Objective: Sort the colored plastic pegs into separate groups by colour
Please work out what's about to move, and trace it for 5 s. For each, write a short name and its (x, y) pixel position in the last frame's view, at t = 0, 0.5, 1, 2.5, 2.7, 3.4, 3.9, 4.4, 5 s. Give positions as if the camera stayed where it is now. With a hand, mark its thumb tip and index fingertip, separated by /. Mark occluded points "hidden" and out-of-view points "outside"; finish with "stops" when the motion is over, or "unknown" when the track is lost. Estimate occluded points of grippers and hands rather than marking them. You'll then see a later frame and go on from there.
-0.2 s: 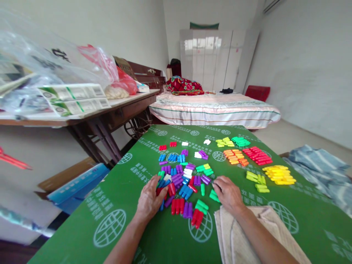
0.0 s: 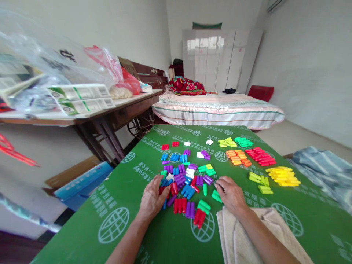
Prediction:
white peg cluster: (200, 155) (200, 155) (200, 155) (200, 155) (200, 155) (199, 155) (194, 150) (205, 145) (209, 146)
left hand: (168, 186)/(164, 177) (168, 187)/(164, 177) (167, 187)/(165, 177) (165, 186)/(161, 178) (166, 181)/(162, 176) (200, 158)/(201, 151) (195, 153)/(194, 152) (207, 147)/(205, 146) (210, 150)/(208, 147)
right hand: (217, 184)/(215, 186) (217, 184)/(215, 186) (218, 185)/(215, 187) (195, 178)/(195, 171) (198, 172)/(196, 172) (199, 169)/(197, 172) stops

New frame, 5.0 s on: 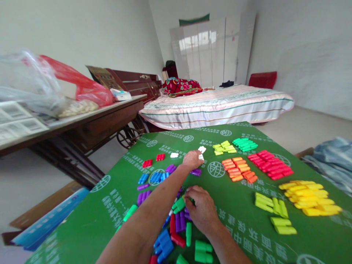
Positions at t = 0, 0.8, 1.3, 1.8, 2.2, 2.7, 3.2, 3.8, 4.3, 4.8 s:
white peg cluster: (201, 157) (203, 157) (206, 157) (207, 153) stops
white peg cluster: (174, 155) (174, 155) (174, 155) (174, 155) (174, 155) (174, 155) (174, 155) (185, 156) (200, 153) (200, 153)
left hand: (202, 162)/(202, 158) (204, 162)/(204, 156) (205, 161)/(204, 157) (206, 157)/(204, 155) (207, 156)/(205, 155) (206, 155)/(206, 154) (191, 152)/(190, 150) (182, 159)/(185, 158) (197, 156)/(198, 154) (198, 155)/(198, 154)

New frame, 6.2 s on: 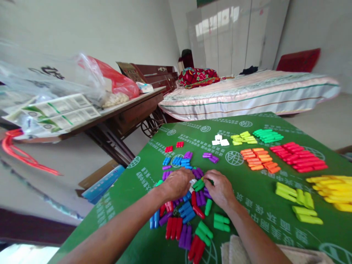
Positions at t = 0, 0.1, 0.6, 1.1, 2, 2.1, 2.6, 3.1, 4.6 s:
white peg cluster: hidden (193, 182) (193, 177) (214, 144) (217, 145) stops
white peg: (191, 188) (191, 188) (191, 188) (191, 188) (191, 188) (191, 188) (191, 188) (191, 188) (227, 146)

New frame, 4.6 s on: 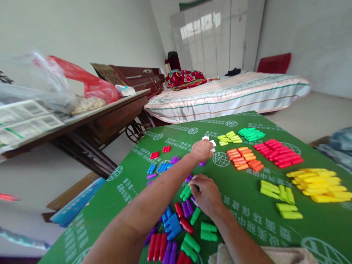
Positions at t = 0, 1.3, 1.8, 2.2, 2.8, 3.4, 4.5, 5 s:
white peg cluster: hidden hidden hidden hidden (153, 199) (153, 201) (175, 168) (190, 173)
left hand: (211, 153)/(211, 152) (211, 148)/(211, 146) (213, 147)/(213, 146) (213, 147)/(213, 146) (178, 161)/(177, 162) (151, 207)/(154, 202) (178, 171)/(176, 167) (194, 175)/(190, 169)

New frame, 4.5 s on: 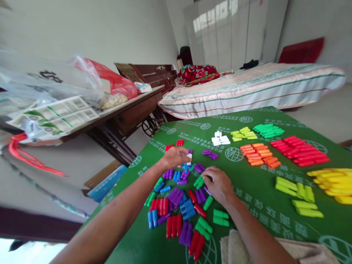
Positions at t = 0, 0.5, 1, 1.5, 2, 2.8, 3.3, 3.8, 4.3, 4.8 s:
white peg cluster: (189, 158) (203, 163) (206, 146) hidden hidden (219, 134) stops
blue peg: hidden (202, 172) (202, 173) (200, 174) (200, 175) (203, 175) (206, 172) (193, 180) stops
left hand: (191, 160)/(190, 157) (207, 165)/(202, 159) (209, 151)/(206, 143) (221, 139)/(223, 135) (221, 139)/(224, 136) (184, 157)/(186, 153) (167, 186)/(170, 181) (166, 203)/(170, 196) (169, 220)/(167, 213) (166, 209)/(172, 199)

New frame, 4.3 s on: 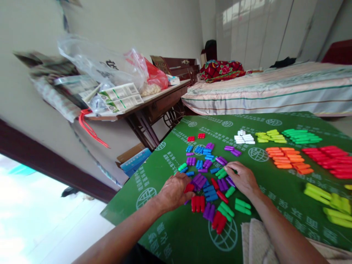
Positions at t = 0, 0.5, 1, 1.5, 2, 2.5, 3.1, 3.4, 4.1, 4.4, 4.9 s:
red peg cluster: (189, 188) (189, 182) (203, 175) (209, 176) (201, 171) stops
bunch of red pegs: (196, 137) (196, 137) (196, 137) (196, 137) (196, 137) (196, 137) (201, 132) (198, 132) (217, 124) (230, 134) (238, 152)
left hand: (192, 195)/(190, 189) (192, 185)/(196, 179) (206, 179)/(207, 168) (208, 175)/(211, 168) (208, 175)/(207, 170) (197, 146)/(196, 144) (205, 134)/(200, 134) (201, 136)/(198, 132) (223, 123)/(219, 121) (235, 130)/(233, 128) (246, 151)/(243, 146)
right hand: (226, 167)/(223, 170) (225, 165)/(223, 170) (225, 166)/(222, 169) (225, 165)/(223, 169) (225, 166)/(222, 169) (225, 166)/(222, 169) (224, 165)/(221, 167) (225, 165)/(221, 167) (226, 170)/(220, 170) (227, 169)/(222, 170) (233, 174)/(229, 173)

